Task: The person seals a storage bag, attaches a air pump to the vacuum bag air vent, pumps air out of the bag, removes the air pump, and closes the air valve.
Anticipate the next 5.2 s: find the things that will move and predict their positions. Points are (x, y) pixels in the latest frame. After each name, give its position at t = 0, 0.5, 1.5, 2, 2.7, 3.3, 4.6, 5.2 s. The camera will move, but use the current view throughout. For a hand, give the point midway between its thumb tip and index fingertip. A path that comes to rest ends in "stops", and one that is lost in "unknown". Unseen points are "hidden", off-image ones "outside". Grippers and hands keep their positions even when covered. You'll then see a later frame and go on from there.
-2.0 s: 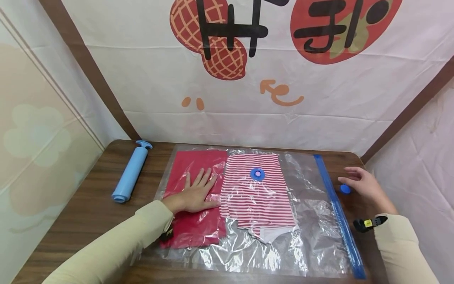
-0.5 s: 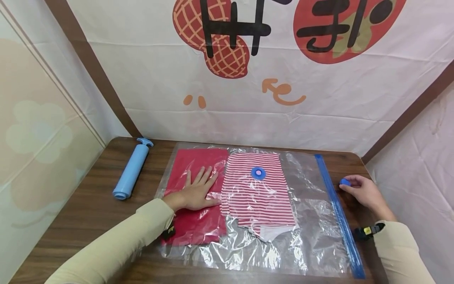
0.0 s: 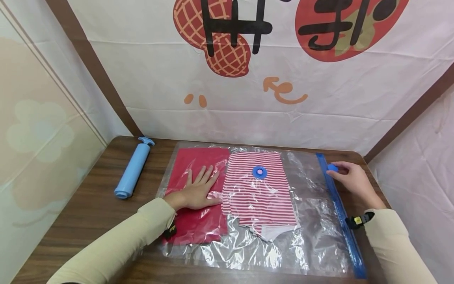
round blue valve cap: (333, 168) (308, 163) (264, 169) (260, 170) stops
right hand: (320, 168) (297, 164) (253, 170) stops

